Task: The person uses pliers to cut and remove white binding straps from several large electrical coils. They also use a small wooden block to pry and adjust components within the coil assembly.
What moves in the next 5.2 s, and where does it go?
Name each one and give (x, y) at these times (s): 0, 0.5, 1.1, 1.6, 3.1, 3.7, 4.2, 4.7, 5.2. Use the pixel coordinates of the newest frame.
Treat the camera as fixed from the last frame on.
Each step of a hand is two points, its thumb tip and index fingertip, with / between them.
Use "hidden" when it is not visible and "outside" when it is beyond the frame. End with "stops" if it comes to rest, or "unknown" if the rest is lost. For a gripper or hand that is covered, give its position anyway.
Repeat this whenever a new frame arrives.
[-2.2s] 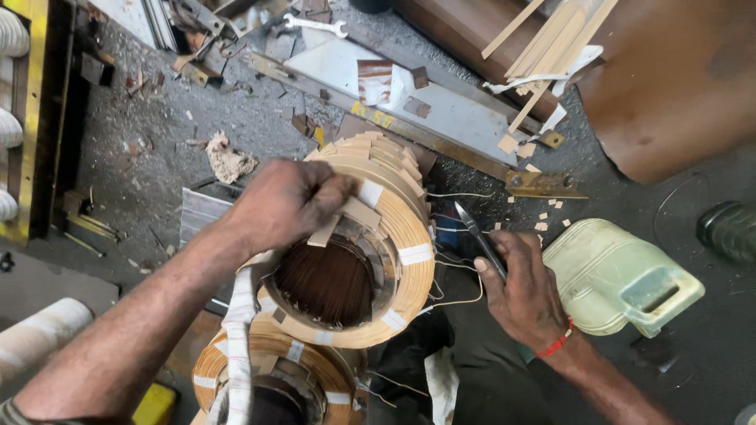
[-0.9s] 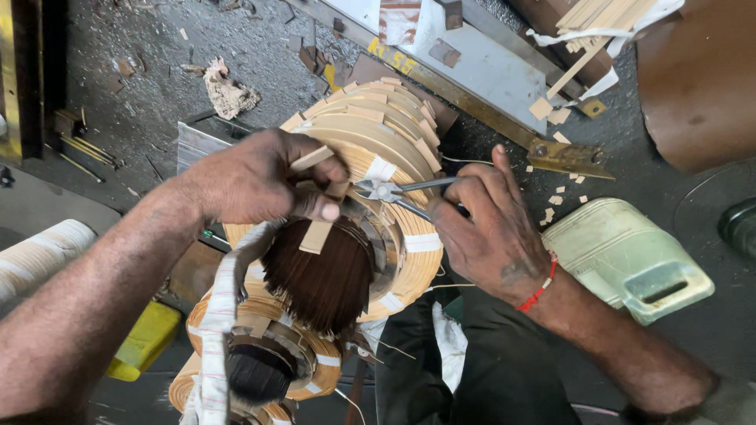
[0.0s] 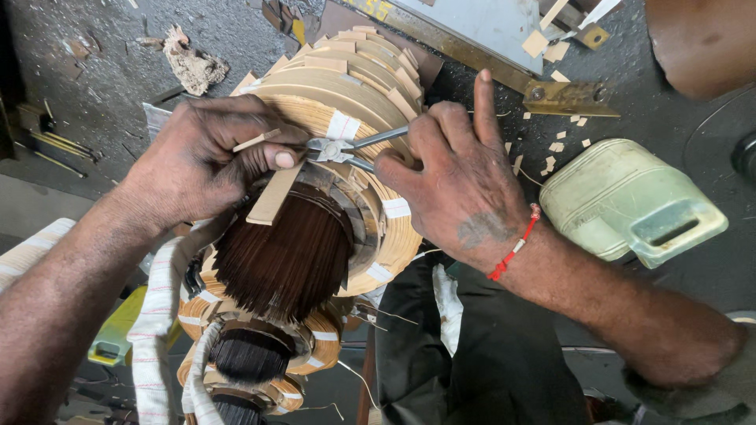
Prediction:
metal cutting pliers: (352, 151) (346, 145) (350, 131) (397, 143) (370, 107) (358, 108) (273, 121) stops
short flat wooden strips: (256, 141) (258, 135) (264, 99) (52, 125) (200, 97) (108, 184) (196, 150) (186, 165) (194, 162)
left hand: (293, 161)/(300, 137) (297, 157)/(298, 143) (296, 113)/(293, 110) (81, 120)/(114, 87) (257, 86)/(265, 93) (118, 173)/(131, 130) (244, 169)/(233, 140) (231, 163)/(216, 136) (234, 158)/(219, 139)
right hand: (407, 176)/(394, 170) (395, 163)/(381, 148) (410, 117)/(400, 100) (421, 185)/(452, 172) (429, 115)/(426, 93) (391, 133)/(405, 99) (329, 104)/(324, 95) (320, 119)/(326, 103) (311, 103)/(320, 96)

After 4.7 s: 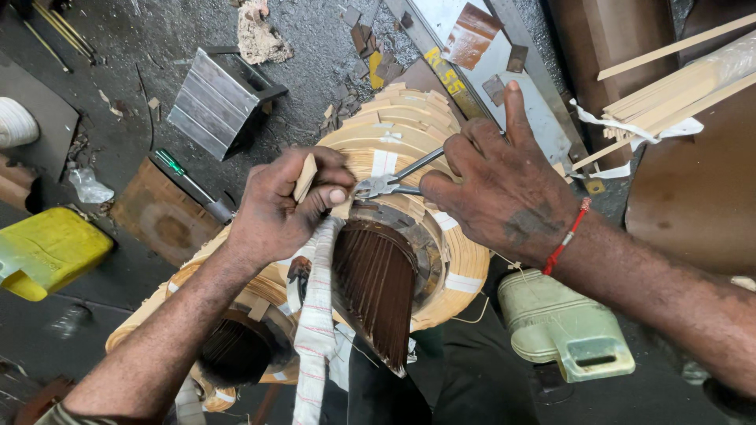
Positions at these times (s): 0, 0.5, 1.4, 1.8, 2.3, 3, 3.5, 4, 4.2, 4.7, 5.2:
metal cutting pliers: (396, 183) (393, 180) (432, 155) (430, 189) (394, 180) (394, 176) (400, 154) (372, 132) (341, 163) (318, 191) (331, 184)
short flat wooden strips: (305, 178) (307, 176) (301, 160) (183, 197) (319, 177) (329, 174) (283, 141) (245, 268) (271, 254) (297, 235) (304, 230)
left hand: (344, 194)/(342, 166) (344, 189)/(339, 166) (329, 170)/(324, 161) (180, 190)/(219, 178) (349, 202)/(355, 173) (363, 188)/(351, 183) (301, 126)/(312, 148) (245, 248)/(254, 228) (304, 239)/(305, 223) (320, 226)/(306, 209) (317, 224)/(306, 209)
right hand: (439, 197)/(448, 187) (439, 182)/(448, 181) (466, 172)/(476, 152) (462, 212)/(479, 188) (428, 203)/(438, 182) (429, 161)/(430, 140) (436, 151)/(429, 124) (412, 139)/(417, 109) (386, 146)/(372, 135) (340, 168)/(336, 166) (339, 138)/(310, 133)

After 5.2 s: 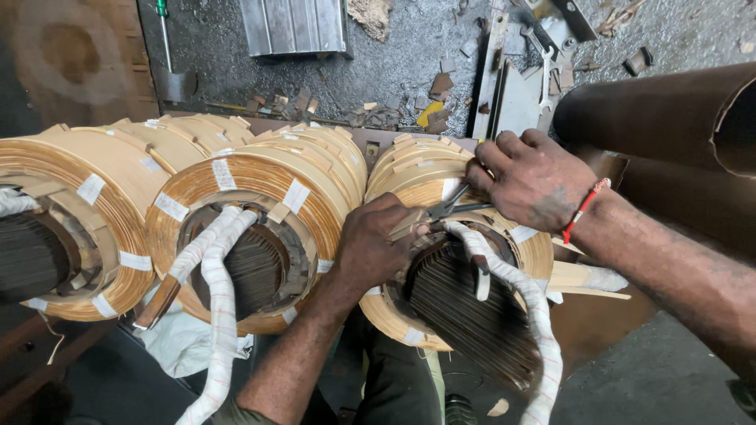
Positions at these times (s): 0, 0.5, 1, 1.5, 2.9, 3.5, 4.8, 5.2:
metal cutting pliers: (449, 208) (528, 165) (452, 225) (375, 286) (352, 292) (403, 384) (331, 281) (325, 285)
short flat wooden strips: (405, 226) (381, 208) (324, 359) (327, 255) (368, 254) (275, 417) (54, 268) (321, 238)
left hand: (425, 231)/(422, 212) (407, 213)/(408, 219) (332, 397)/(357, 383) (360, 248)/(359, 238) (382, 250)/(380, 240) outside (135, 282)/(158, 271) (325, 276)/(338, 262)
right hand: (495, 190)/(466, 163) (559, 192)/(576, 170) (469, 362)/(471, 358) (378, 328)/(364, 317) (331, 278)/(322, 295) (363, 418)/(394, 376) (308, 302)/(328, 308) (303, 310)/(322, 319)

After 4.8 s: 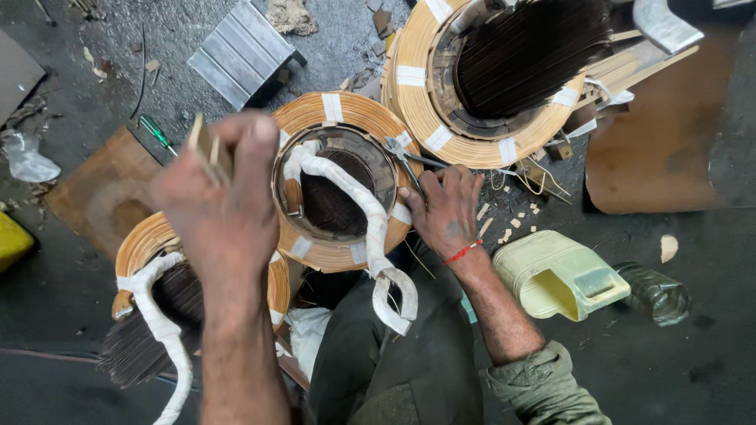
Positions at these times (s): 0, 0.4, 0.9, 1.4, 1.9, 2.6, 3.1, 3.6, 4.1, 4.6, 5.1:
metal cutting pliers: (406, 163) (404, 165) (404, 158) (408, 156) (442, 162) (413, 160) (382, 127) (365, 123) (362, 129) (355, 125) (356, 120)
short flat wooden strips: (210, 151) (369, 103) (386, 116) (393, 112) (336, 40) (301, 100) (309, 113) (303, 107) (300, 110) (298, 119) (307, 116)
left hand: (262, 125)/(273, 137) (394, 129)/(395, 116) (387, 142)/(386, 127) (383, 133)/(382, 118) (360, 63)/(359, 71) (328, 136)/(323, 132) (325, 143)/(322, 137) (325, 133)/(324, 131) (324, 135)/(323, 133) (327, 133)/(325, 129) (336, 129)/(334, 125)
right hand: (403, 193)/(422, 187) (404, 197)/(424, 194) (405, 185)/(421, 174) (429, 165)/(428, 147) (423, 180)/(440, 176) (425, 179)/(424, 150) (405, 149)/(418, 140) (396, 135)/(399, 128) (393, 140)/(400, 132) (385, 127)/(384, 124) (386, 116)/(379, 91)

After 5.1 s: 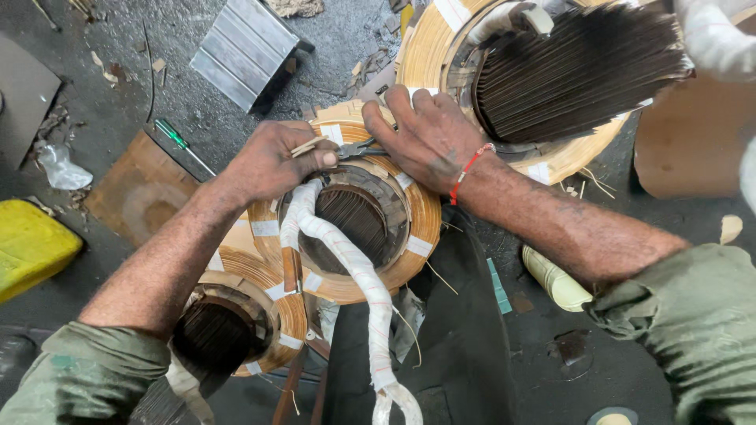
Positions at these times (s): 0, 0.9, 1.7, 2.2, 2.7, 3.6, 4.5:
metal cutting pliers: (361, 149) (410, 152) (370, 148) (366, 152) (362, 149) (269, 140) (482, 249)
short flat wooden strips: (307, 146) (173, 150) (316, 146) (325, 149) (328, 139) (247, 179) (199, 30)
left hand: (339, 159)/(338, 151) (211, 136)/(208, 158) (336, 163)/(340, 150) (342, 166)/(346, 149) (345, 147)/(341, 148) (282, 192)/(288, 193) outside/(231, 2)
right hand: (395, 142)/(386, 113) (407, 176)/(425, 148) (386, 163)/(403, 146) (401, 154)/(392, 139) (383, 134)/(386, 111) (251, 130)/(261, 113) (471, 266)/(468, 246)

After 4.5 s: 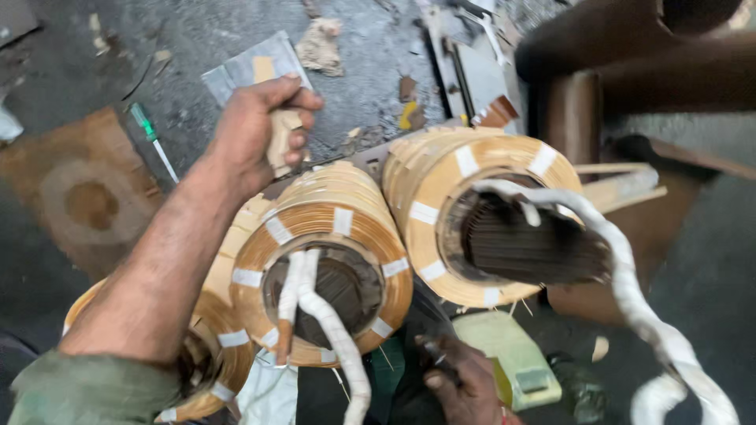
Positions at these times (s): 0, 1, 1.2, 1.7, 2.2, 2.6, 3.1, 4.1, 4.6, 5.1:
metal cutting pliers: (439, 358) (370, 403) (383, 402) (354, 210) (250, 154) (316, 214) (305, 228) (299, 230) (289, 234) (308, 224)
left hand: (285, 78)/(309, 105) (501, 408)/(467, 359) (363, 293)/(360, 275) (297, 222)/(294, 215) (281, 236)/(277, 234) (291, 256)/(282, 250) (284, 263)/(275, 260) (280, 258)/(275, 256) (277, 252)/(277, 244) (276, 239)/(272, 237)
right hand: (429, 371)/(428, 350) (365, 419)/outside (377, 420)/outside (338, 245)/(360, 236) (267, 157)/(275, 138) (348, 205)/(341, 188) (337, 210)/(334, 204) (328, 212)/(319, 209) (309, 218)/(299, 204) (343, 198)/(325, 176)

